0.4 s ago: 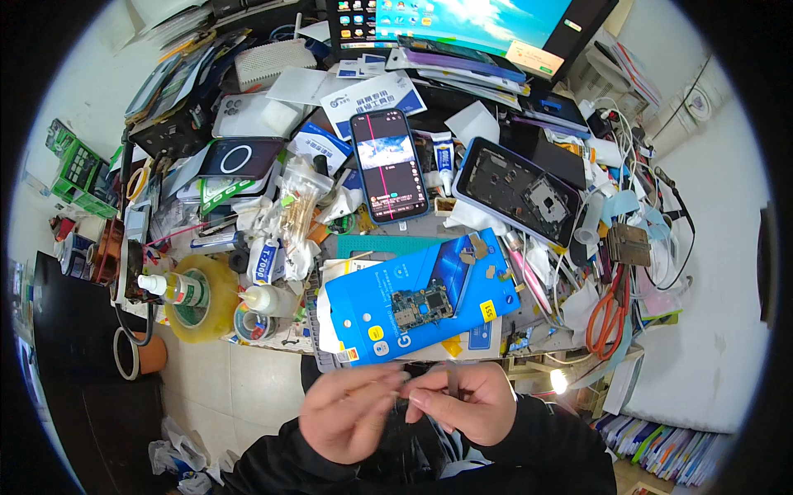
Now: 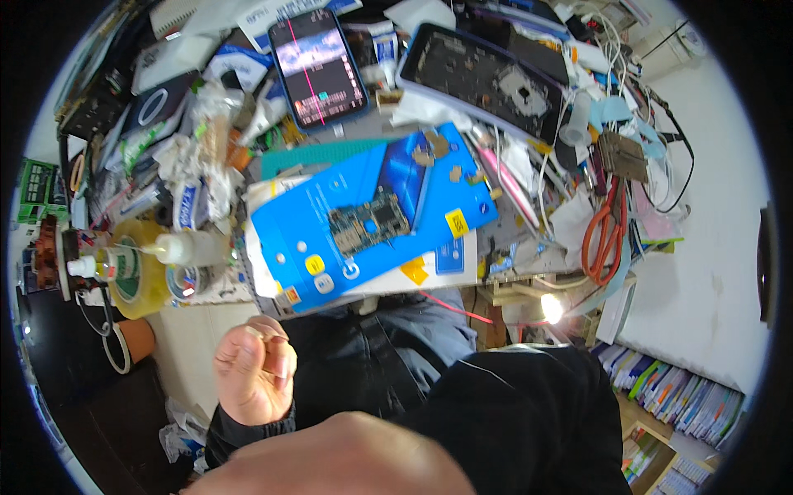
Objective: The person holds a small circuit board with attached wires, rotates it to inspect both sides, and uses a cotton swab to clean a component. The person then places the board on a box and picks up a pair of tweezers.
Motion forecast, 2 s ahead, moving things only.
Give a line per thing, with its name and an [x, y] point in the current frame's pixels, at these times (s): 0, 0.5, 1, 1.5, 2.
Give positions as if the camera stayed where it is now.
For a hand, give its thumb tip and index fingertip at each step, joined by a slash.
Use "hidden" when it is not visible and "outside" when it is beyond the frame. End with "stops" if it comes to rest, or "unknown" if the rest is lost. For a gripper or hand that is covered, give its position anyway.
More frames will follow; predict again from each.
metal tweezers: [428, 352] [454, 411] [387, 362] [377, 377] [364, 376]
left hand: [243, 339]/[261, 339] [268, 347]/[276, 339] [277, 333]/[303, 328] [281, 348]/[300, 336] [264, 344]/[292, 343]
right hand: outside [490, 393]/[417, 394] [410, 406]/[394, 378] [403, 409]/[377, 381] [386, 408]/[368, 375]

